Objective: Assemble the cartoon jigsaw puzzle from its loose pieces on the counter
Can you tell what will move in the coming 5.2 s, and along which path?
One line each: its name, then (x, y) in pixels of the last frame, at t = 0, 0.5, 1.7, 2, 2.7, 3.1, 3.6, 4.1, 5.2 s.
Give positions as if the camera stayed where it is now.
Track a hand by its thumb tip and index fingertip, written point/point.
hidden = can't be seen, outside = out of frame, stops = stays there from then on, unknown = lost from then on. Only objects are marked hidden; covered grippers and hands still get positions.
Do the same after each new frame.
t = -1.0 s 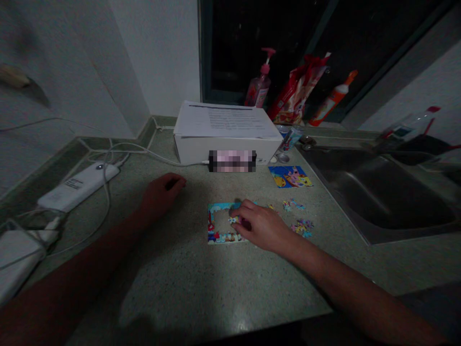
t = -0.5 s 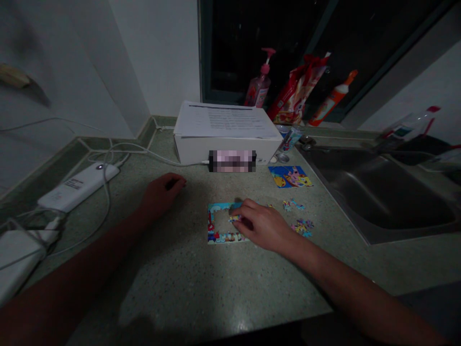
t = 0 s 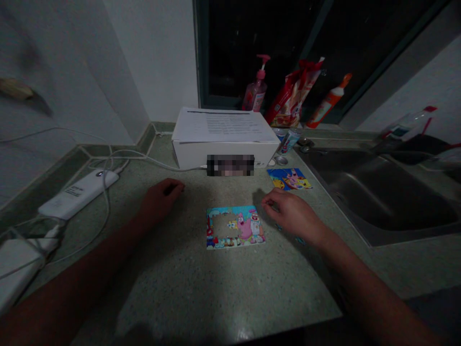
right hand: (264, 204)/(262, 208) (296, 197)/(292, 201) (294, 206)/(290, 207) (290, 206)/(287, 208) (285, 209)/(283, 211) (286, 209)/(283, 210) (284, 208)/(282, 210) (283, 207)/(281, 210) (274, 209)/(269, 211)

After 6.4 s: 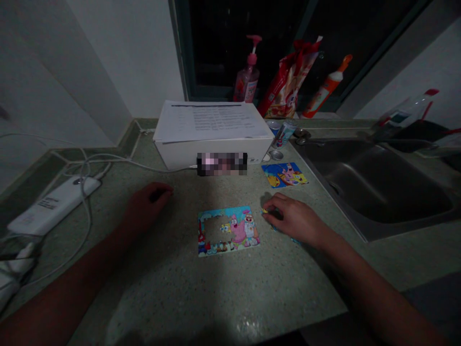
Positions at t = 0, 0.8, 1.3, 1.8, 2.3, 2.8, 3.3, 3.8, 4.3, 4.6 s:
right hand: (267, 214)/(266, 213) (272, 206)/(269, 209) (306, 179)/(303, 180) (312, 177)/(309, 178) (309, 176)/(305, 178) (297, 181)/(292, 181) (303, 185)/(298, 184) (303, 234)/(298, 233) (300, 232)/(296, 231) (301, 232)/(294, 230)

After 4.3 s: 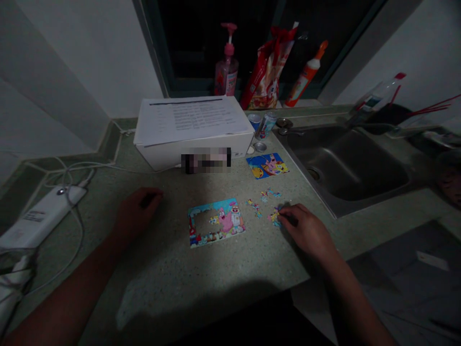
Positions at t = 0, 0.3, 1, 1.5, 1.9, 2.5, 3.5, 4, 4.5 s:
yellow cartoon jigsaw piece: (274, 216) (274, 216) (274, 219) (276, 215) (272, 210) (208, 216) (204, 223) (204, 225) (204, 230)
left hand: (160, 196)/(161, 195) (160, 196)/(160, 195) (160, 196)/(161, 196) (160, 196)/(162, 196) (160, 197)/(163, 196) (193, 226)/(196, 224) (199, 229)/(206, 221) (201, 231)/(206, 221) (203, 233)/(210, 222)
right hand: (281, 216)/(278, 216) (282, 217)/(276, 215) (277, 217)/(274, 218) (278, 217)/(278, 218) (273, 211)/(272, 214) (213, 214)/(204, 208) (202, 224)/(200, 215) stops

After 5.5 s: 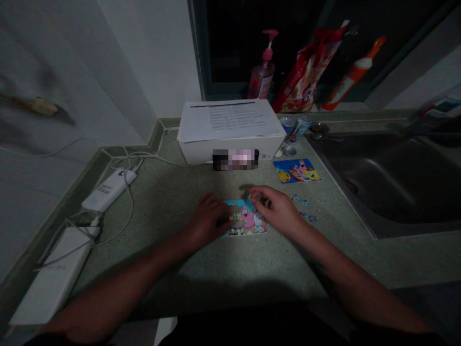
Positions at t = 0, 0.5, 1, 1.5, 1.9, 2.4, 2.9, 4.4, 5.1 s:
left hand: (230, 221)/(231, 217) (231, 222)/(234, 217) (231, 221)/(234, 217) (230, 221)/(233, 218) (227, 218)/(230, 218) (229, 219)/(231, 219) (229, 219)/(231, 220) (181, 178)/(181, 188) (183, 184)/(183, 193)
right hand: (253, 200)/(246, 192) (252, 200)/(245, 193) (252, 201)/(244, 194) (252, 201)/(244, 194) (253, 201)/(245, 195) (252, 202)/(244, 196) (251, 204)/(244, 198) (324, 172)/(321, 174) (310, 173)/(308, 172)

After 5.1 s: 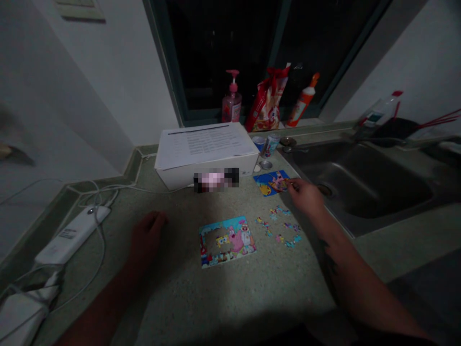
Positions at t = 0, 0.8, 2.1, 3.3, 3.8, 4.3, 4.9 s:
left hand: (165, 213)/(165, 223) (166, 216)/(167, 224) (171, 214)/(170, 225) (175, 215)/(174, 224) stops
right hand: (287, 184)/(286, 183) (283, 186)/(280, 187) (280, 189)/(280, 189) (276, 183)/(277, 184) stops

